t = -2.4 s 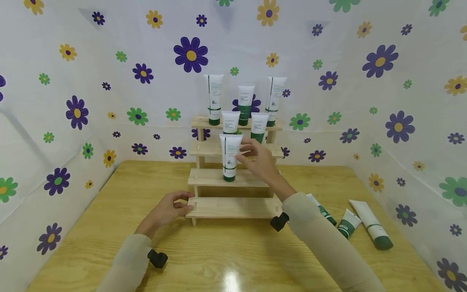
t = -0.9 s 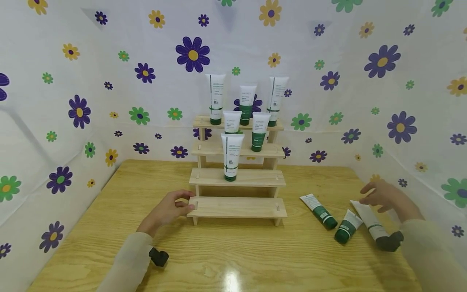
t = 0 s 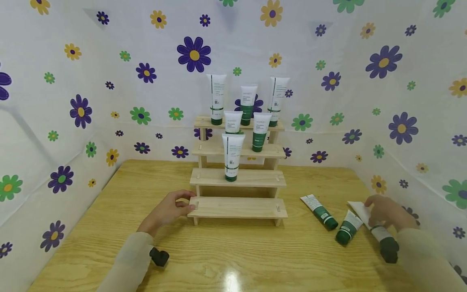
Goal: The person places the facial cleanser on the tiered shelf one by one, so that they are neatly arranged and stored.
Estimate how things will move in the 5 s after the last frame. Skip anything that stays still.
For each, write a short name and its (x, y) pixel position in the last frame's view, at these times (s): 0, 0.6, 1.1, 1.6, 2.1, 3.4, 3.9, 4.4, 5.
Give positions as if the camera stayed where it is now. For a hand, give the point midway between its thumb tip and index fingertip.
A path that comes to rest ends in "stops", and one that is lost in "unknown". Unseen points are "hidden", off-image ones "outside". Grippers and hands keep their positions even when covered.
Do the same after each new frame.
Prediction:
large white cleanser tube with green cap: hidden hidden hidden (366, 200) (353, 187) (320, 170) (310, 169) (306, 167) (292, 163)

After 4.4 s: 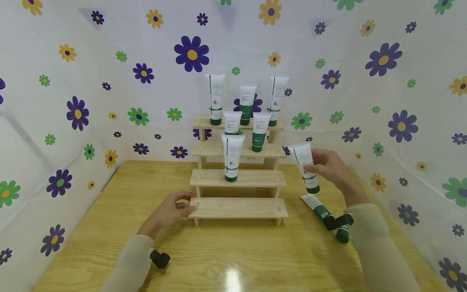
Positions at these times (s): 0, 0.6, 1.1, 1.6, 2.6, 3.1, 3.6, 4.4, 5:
large white cleanser tube with green cap: (306, 167) (292, 162) (284, 157) (273, 156) (263, 156) stops
right hand: (301, 159) (289, 155) (282, 151) (272, 147) (263, 148) (263, 149) (262, 150) (274, 149) (297, 161)

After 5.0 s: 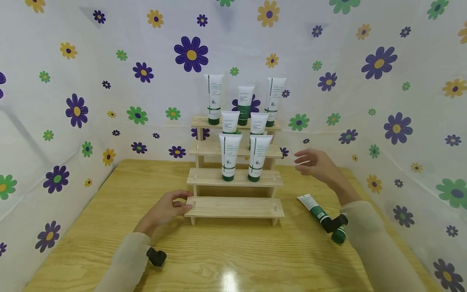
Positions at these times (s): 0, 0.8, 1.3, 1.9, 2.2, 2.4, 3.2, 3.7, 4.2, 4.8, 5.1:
small white and green cleanser tube: (315, 210) (315, 210) (315, 210) (314, 211) (314, 210) (314, 210) (315, 201) (305, 190) (292, 185) (275, 181) (267, 181)
right hand: (294, 161) (303, 187) (314, 200) (310, 206) (311, 207) (310, 205) (310, 196) (301, 185) (289, 179) (274, 174) (267, 173)

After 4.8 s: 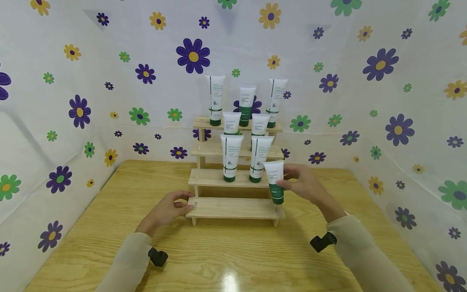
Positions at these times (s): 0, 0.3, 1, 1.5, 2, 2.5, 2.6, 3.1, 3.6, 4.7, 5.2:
small white and green cleanser tube: (276, 182) (268, 182) (248, 185) (237, 190) (231, 193) stops
right hand: (276, 175) (268, 174) (249, 178) (238, 184) (233, 188) (232, 189) (232, 189) (257, 185) (319, 202) (338, 215) (334, 220)

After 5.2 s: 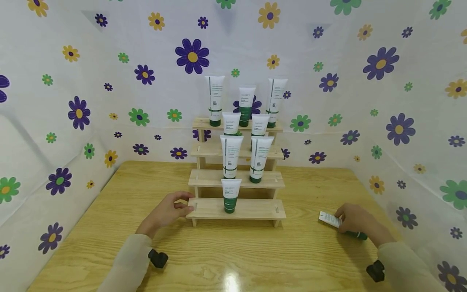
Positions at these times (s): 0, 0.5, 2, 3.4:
small white and green cleanser tube: (342, 225) (341, 217) (284, 189) hidden
right hand: (335, 220) (334, 214) (281, 186) unknown

